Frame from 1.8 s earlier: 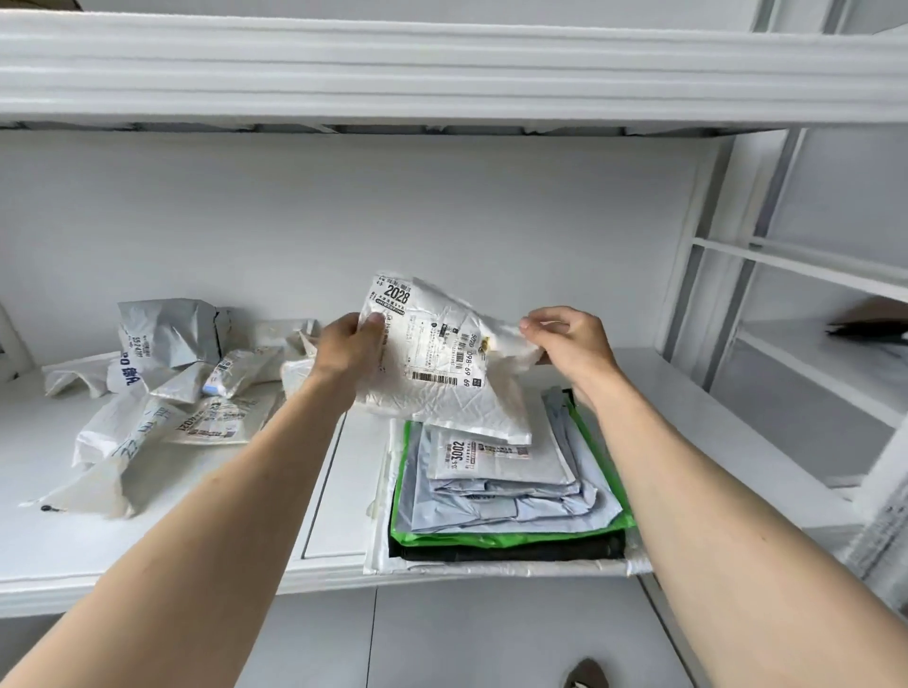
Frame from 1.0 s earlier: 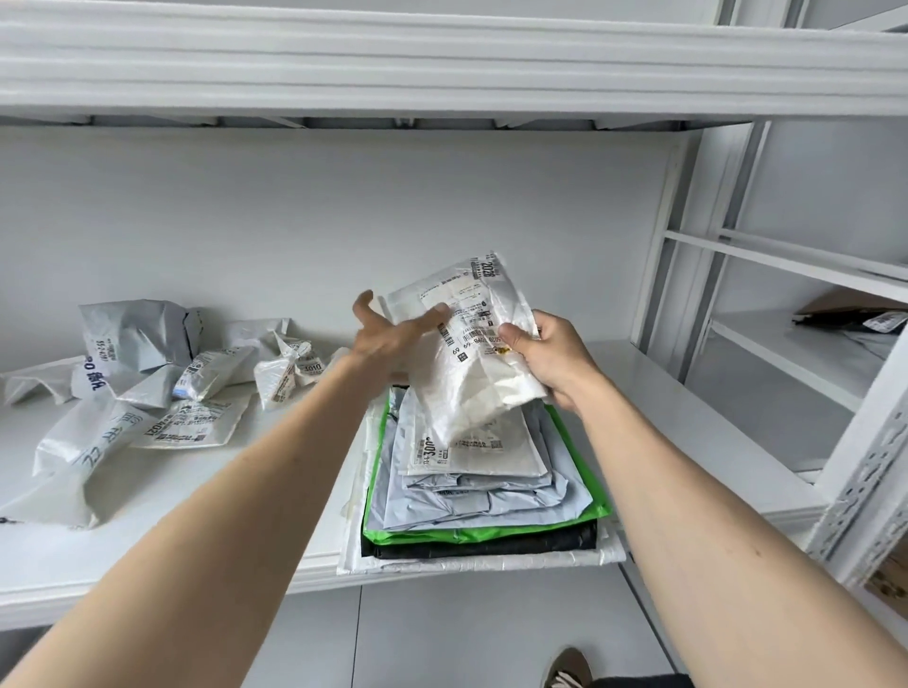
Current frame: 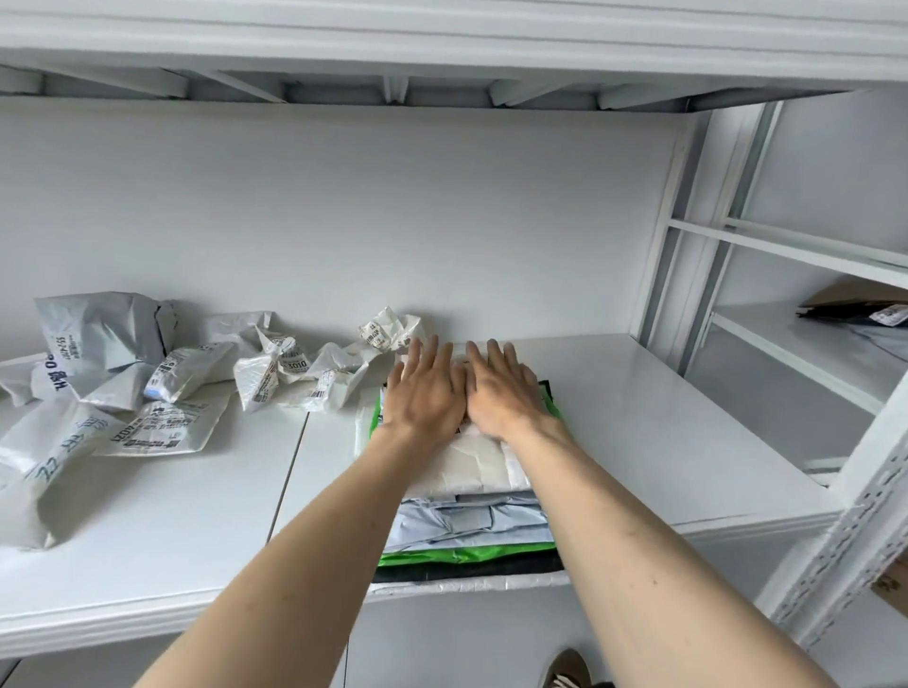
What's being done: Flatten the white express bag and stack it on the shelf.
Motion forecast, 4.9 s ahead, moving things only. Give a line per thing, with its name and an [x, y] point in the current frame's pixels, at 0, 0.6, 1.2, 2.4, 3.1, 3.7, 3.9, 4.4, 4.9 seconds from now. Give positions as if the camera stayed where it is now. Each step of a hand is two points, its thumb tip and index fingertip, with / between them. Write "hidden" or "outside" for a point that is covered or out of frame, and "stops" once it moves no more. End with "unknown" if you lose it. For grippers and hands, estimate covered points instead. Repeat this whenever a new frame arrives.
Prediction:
white padded express bag labeled 2028: [463, 440] [459, 475] [458, 480] [460, 483] [463, 469] [475, 434] [496, 406] [570, 370] [563, 365]
bunch of small flat express bags with 3002 label on top: [475, 468] [475, 468] [475, 468] [475, 468] [475, 468] [475, 468] [475, 468] [465, 459] [466, 437]
left hand: [457, 361]/[448, 339] [452, 416]/[450, 385] [451, 424]/[452, 396] [450, 426]/[450, 406] [450, 426]/[450, 402] [420, 390]/[424, 373] [428, 391]/[429, 375] [511, 500]/[498, 453] [509, 496]/[506, 422]
right hand: [467, 367]/[469, 344] [467, 416]/[471, 383] [465, 422]/[466, 392] [466, 423]/[465, 404] [476, 421]/[484, 399] [489, 415]/[496, 405] [533, 394]/[530, 379] [621, 392]/[624, 375] [610, 388]/[613, 371]

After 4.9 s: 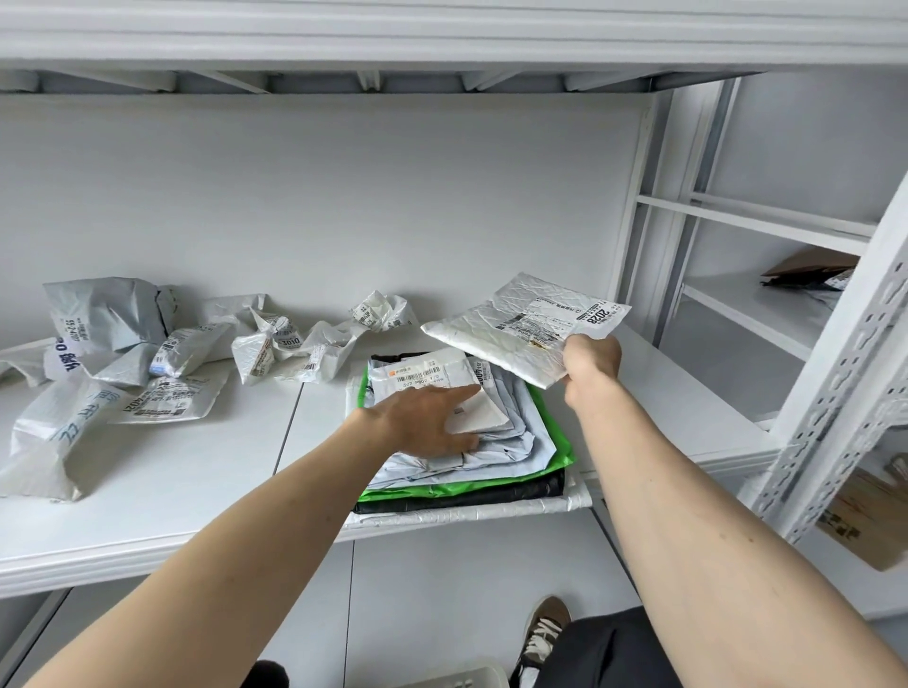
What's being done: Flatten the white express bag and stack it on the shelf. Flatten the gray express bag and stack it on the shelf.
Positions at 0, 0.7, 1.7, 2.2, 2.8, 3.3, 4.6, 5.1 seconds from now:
white padded express bag labeled 2028: [528, 326] [509, 388] [459, 458] stops
gray plastic express bag: [111, 315] [111, 315] [111, 315] [111, 315] [111, 315] [111, 315] [334, 285] [411, 246]
bunch of small flat express bags with 3002 label on top: [443, 393] [385, 323] [437, 405] [453, 405] stops
left hand: [480, 440]/[479, 379] [382, 331]/[384, 306] [420, 392]/[406, 362] [417, 360]/[411, 345] [167, 351]/[164, 328] [66, 317]/[79, 312] [267, 235]/[270, 201] [329, 242]/[351, 267]
right hand: [571, 346]/[576, 332] [540, 366]/[546, 350] [479, 376]/[476, 392] [444, 350]/[445, 330] [235, 336]/[232, 331] [170, 333]/[163, 323] [397, 268]/[396, 269] [486, 256]/[484, 260]

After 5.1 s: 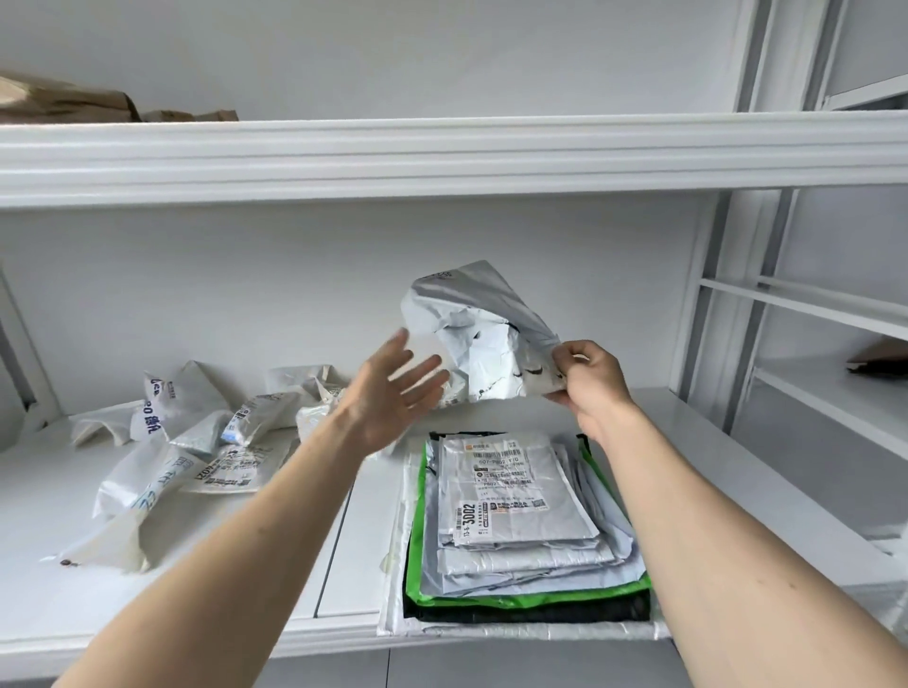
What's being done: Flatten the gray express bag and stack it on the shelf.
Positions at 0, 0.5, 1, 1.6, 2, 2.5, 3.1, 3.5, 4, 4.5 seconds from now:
gray plastic express bag: [480, 333] [461, 340] [529, 369] [516, 370] [500, 394] [508, 424] [518, 338] [523, 502] [515, 518] [512, 533]
left hand: [408, 333]/[424, 355] [428, 388]/[444, 375] [494, 385]/[486, 377] [441, 345]/[457, 369] [436, 341]/[423, 349] [455, 401]/[433, 377] [454, 344]/[471, 329] [436, 458]/[476, 458] [505, 445]/[502, 430] [500, 474]/[498, 449]
right hand: [556, 347]/[555, 352] [531, 357]/[532, 361] [552, 343]/[551, 360] [561, 336]/[560, 352] [529, 360]/[531, 363] [539, 396]/[545, 392] [564, 357]/[560, 335] [610, 443]/[570, 445] [511, 453]/[507, 432] [512, 476]/[508, 453]

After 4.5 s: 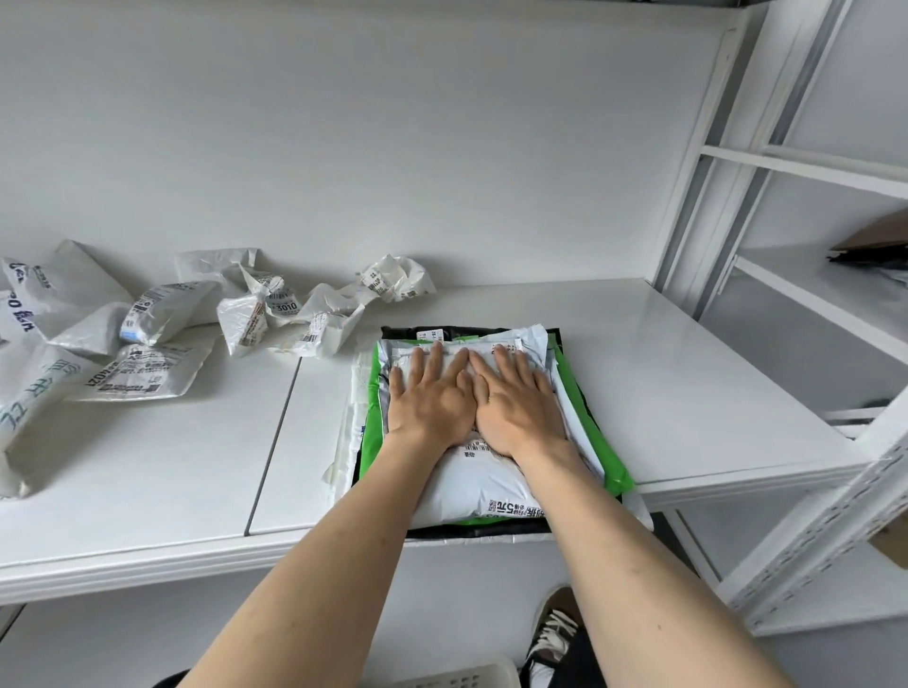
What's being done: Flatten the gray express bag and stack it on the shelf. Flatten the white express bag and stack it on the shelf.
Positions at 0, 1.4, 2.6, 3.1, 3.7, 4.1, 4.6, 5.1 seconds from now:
gray plastic express bag: [475, 433] [655, 308] [543, 384] [502, 457] [494, 475] stops
bunch of small flat express bags with 3002 label on top: hidden [515, 410] [437, 339] [474, 367] [479, 388] [469, 390] stops
left hand: [464, 371]/[461, 344] [543, 519]/[550, 395] [424, 301]/[435, 321] [513, 397]/[498, 360] [458, 377]/[425, 340] [453, 392]/[422, 358] [323, 332]/[308, 304] [90, 370]/[46, 327]
right hand: [477, 373]/[473, 347] [660, 337]/[683, 338] [570, 350]/[582, 337] [529, 352]/[528, 353] [507, 374]/[516, 379] [522, 411]/[472, 353] [399, 322]/[379, 298] [183, 350]/[171, 330]

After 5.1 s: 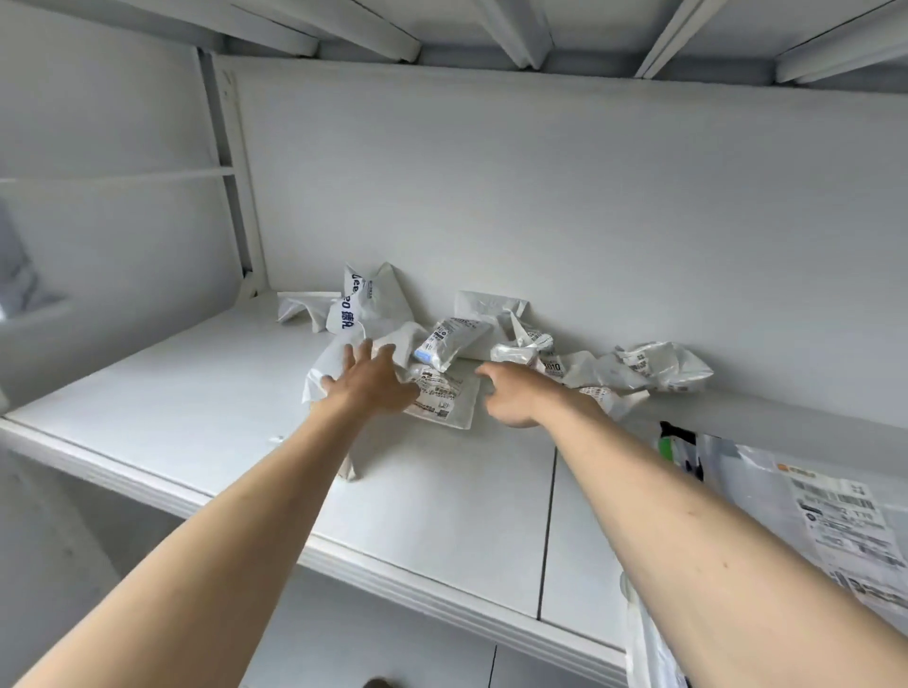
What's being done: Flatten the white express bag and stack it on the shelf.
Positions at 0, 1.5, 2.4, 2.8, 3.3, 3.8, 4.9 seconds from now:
white express bag with blue lettering: [369, 301] [378, 301] [462, 248] [719, 354] [867, 419] [896, 462] [891, 399]
left hand: [414, 387]/[390, 340] [361, 299]/[355, 302] [441, 237]/[450, 246] [767, 325]/[763, 332] outside outside [828, 356]/[822, 392]
right hand: [490, 393]/[475, 369] [445, 315]/[435, 296] [511, 265]/[522, 244] [829, 258]/[794, 300] outside outside outside

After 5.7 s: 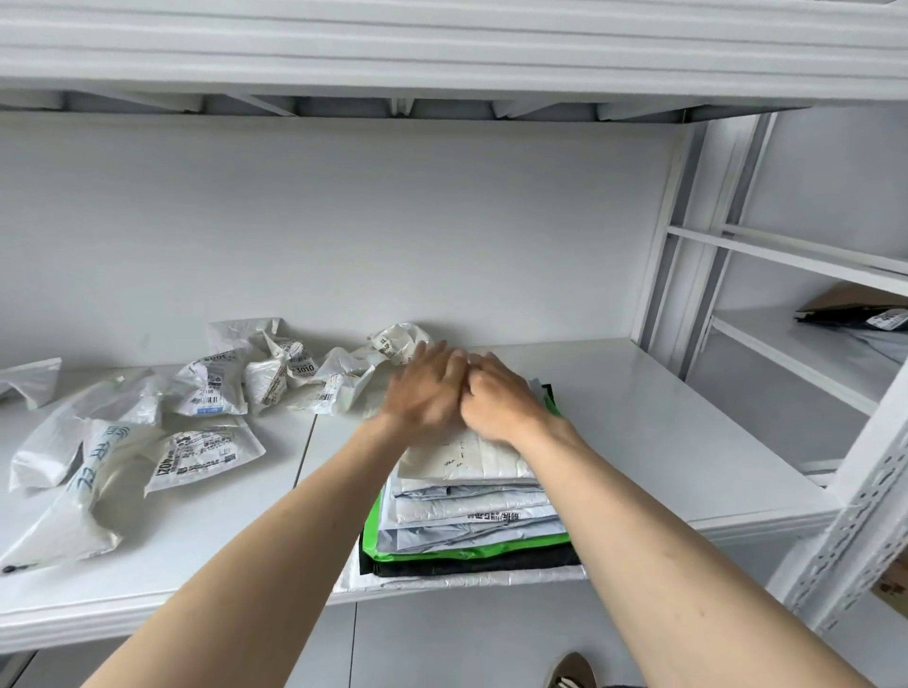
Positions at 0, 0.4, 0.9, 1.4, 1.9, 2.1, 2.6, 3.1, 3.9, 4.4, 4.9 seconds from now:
white express bag with blue lettering: [463, 433] [456, 462] [458, 468] [465, 460] [487, 436] [553, 379] [552, 380] [566, 372] [470, 449] [489, 491] [489, 491]
bunch of small flat express bags with 3002 label on top: [470, 440] [470, 440] [470, 440] [470, 440] [470, 440] [470, 440] [478, 423] [402, 322] [467, 382] [474, 424] [481, 437]
left hand: [456, 351]/[456, 347] [456, 410]/[451, 393] [455, 427]/[450, 406] [461, 426]/[449, 402] [426, 369]/[428, 356] [446, 432]/[450, 414] [462, 479]/[466, 443] [384, 352]/[381, 368] [426, 414]/[447, 381] [465, 485]/[474, 442] [477, 462]/[480, 427]
right hand: [457, 378]/[452, 351] [457, 428]/[458, 396] [461, 443]/[460, 409] [461, 434]/[480, 397] [524, 397]/[529, 402] [600, 378]/[601, 383] [592, 383]/[588, 384] [607, 361]/[611, 365] [498, 400]/[497, 399] [521, 380]/[517, 408] [510, 427]/[515, 402]

